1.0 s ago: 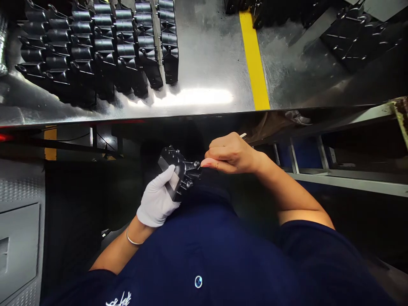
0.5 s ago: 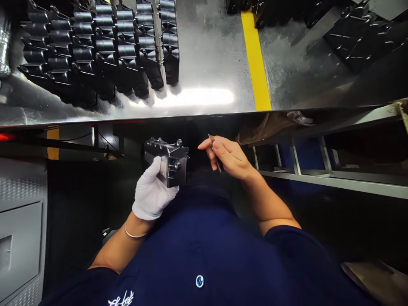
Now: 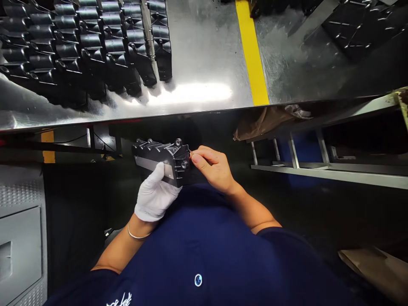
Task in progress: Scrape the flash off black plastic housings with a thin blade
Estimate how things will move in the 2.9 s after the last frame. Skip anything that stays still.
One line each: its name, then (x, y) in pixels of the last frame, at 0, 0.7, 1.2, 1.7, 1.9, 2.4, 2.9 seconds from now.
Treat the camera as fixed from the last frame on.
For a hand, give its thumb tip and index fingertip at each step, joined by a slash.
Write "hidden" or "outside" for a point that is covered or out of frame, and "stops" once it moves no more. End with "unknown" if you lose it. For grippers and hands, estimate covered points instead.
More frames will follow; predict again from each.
black plastic housing: (163, 162) (169, 165) (167, 163) (173, 177) (161, 163) (169, 165) (164, 162)
thin metal scraping blade: (192, 154) (193, 155) (195, 160) (210, 132) (198, 157) (198, 157) (191, 151)
left hand: (162, 163)/(163, 156) (162, 165)/(168, 150) (163, 166)/(166, 151) (177, 178)/(175, 177) (166, 168)/(164, 165) (174, 169)/(177, 157) (167, 162)/(167, 153)
right hand: (191, 157)/(187, 163) (200, 158)/(191, 162) (196, 164)/(191, 166) (209, 142)/(202, 145) (207, 154)/(198, 156) (199, 162)/(193, 163) (190, 154)/(186, 156)

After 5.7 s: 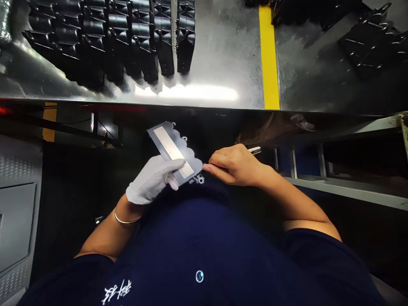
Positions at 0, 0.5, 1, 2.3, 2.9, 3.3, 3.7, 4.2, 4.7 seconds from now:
black plastic housing: (176, 154) (176, 153) (175, 150) (184, 184) (188, 187) (184, 176) (186, 178) stops
thin metal scraping blade: (231, 158) (231, 157) (230, 162) (215, 169) (217, 168) (204, 157) (201, 164) (202, 167) (200, 168)
left hand: (187, 160)/(189, 155) (187, 158)/(189, 154) (173, 151)/(177, 146) (186, 163)/(181, 174) (191, 166)/(181, 179) (182, 151)/(170, 170) (184, 154)/(177, 169) stops
right hand: (204, 169)/(214, 171) (205, 169)/(216, 171) (204, 180)/(218, 180) (198, 167)/(193, 169) (199, 166)/(198, 169) (210, 158)/(205, 162) (205, 163)/(203, 171) (205, 166)/(204, 173) (202, 167)/(203, 174)

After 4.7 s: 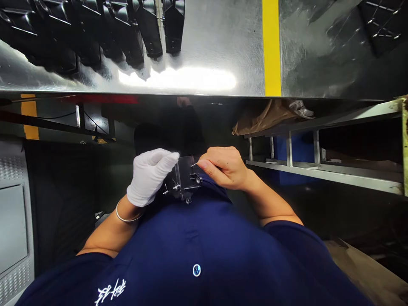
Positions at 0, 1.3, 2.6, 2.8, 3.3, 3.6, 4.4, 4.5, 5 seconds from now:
black plastic housing: (183, 178) (182, 176) (183, 175) (185, 178) (185, 166) (185, 155) (185, 181) (186, 183) (181, 182)
thin metal scraping blade: (196, 164) (198, 166) (201, 169) (213, 165) (214, 159) (220, 149) (218, 152) (219, 157) (221, 165)
left hand: (180, 151)/(175, 166) (178, 148)/(167, 167) (181, 147)/(167, 167) (185, 150)/(170, 170) (184, 162)/(179, 167) (183, 164)/(186, 162) (180, 169)/(179, 170) (181, 171)/(181, 172) (178, 169)/(178, 171)
right hand: (199, 163)/(200, 170) (200, 165)/(200, 173) (193, 192)/(204, 177) (193, 201)/(207, 180) (195, 181)/(213, 171) (201, 157)/(197, 151) (196, 205)/(202, 167) (199, 208)/(211, 172) (193, 204)/(216, 179)

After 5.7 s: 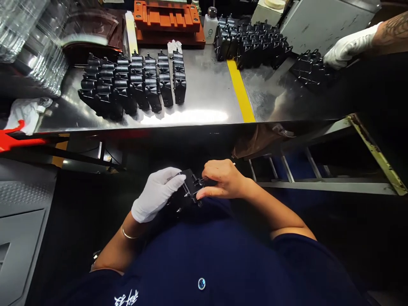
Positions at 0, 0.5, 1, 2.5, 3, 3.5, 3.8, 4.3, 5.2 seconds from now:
black plastic housing: (186, 190) (193, 181) (190, 179) (199, 160) (198, 164) (195, 164) (190, 163) (197, 161) (185, 162)
thin metal scraping blade: (215, 173) (222, 168) (220, 162) (215, 151) (214, 154) (211, 155) (207, 154) (220, 154) (213, 147)
left hand: (185, 175)/(184, 179) (195, 166)/(191, 173) (191, 163)/(188, 170) (197, 144)/(195, 151) (196, 146)/(195, 154) (194, 147)/(193, 155) (190, 147)/(190, 154) (197, 146)/(195, 153) (186, 140)/(187, 152)
right hand: (195, 199)/(209, 183) (204, 188)/(214, 177) (201, 182)/(216, 176) (209, 157)/(214, 155) (209, 157)/(215, 160) (206, 157)/(213, 161) (202, 157)/(212, 161) (206, 161)/(218, 163) (204, 147)/(204, 154)

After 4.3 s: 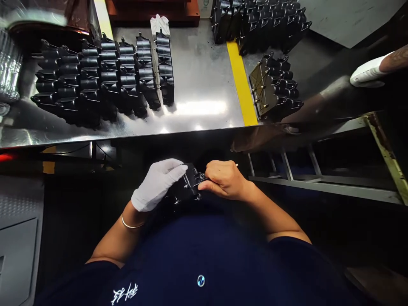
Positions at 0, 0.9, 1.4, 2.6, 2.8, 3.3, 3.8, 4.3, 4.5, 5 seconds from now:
black plastic housing: (187, 184) (173, 185) (174, 186) (175, 188) (176, 190) (178, 189) (177, 181) (167, 155) (179, 135) (177, 66)
thin metal scraping blade: (214, 176) (205, 167) (207, 169) (206, 178) (197, 183) (209, 188) (210, 179) (198, 168) (214, 143) hidden
left hand: (187, 168)/(185, 173) (174, 159)/(176, 172) (174, 161)/(177, 174) (172, 167)/(174, 174) (174, 172)/(174, 178) (173, 174)/(171, 179) (170, 162)/(169, 168) (147, 145)/(152, 143) (150, 147)/(156, 139) (144, 154)/(151, 151)
right hand: (197, 189)/(212, 184) (194, 169)/(196, 174) (196, 169)/(198, 174) (196, 182)/(198, 189) (193, 188)/(207, 196) (195, 222)/(205, 201) (185, 202)/(204, 193) (180, 180)/(178, 155) (193, 143)/(195, 124) (184, 43)/(191, 48)

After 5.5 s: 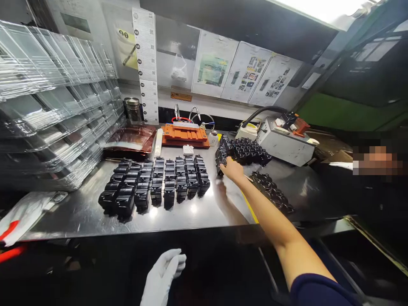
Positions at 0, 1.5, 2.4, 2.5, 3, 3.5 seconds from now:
thin metal scraping blade: hidden (223, 223) (239, 238) (240, 234) (241, 243) (241, 248)
black plastic housing: (221, 157) (203, 258) (204, 255) (204, 252) stops
left hand: (179, 253)/(179, 251) (205, 268)/(194, 246) (205, 266)/(196, 244) stops
right hand: (223, 166)/(227, 164) (214, 219)/(218, 223) (219, 237)/(223, 240) (219, 237)/(223, 241) (220, 236)/(223, 241) (222, 240)/(224, 247)

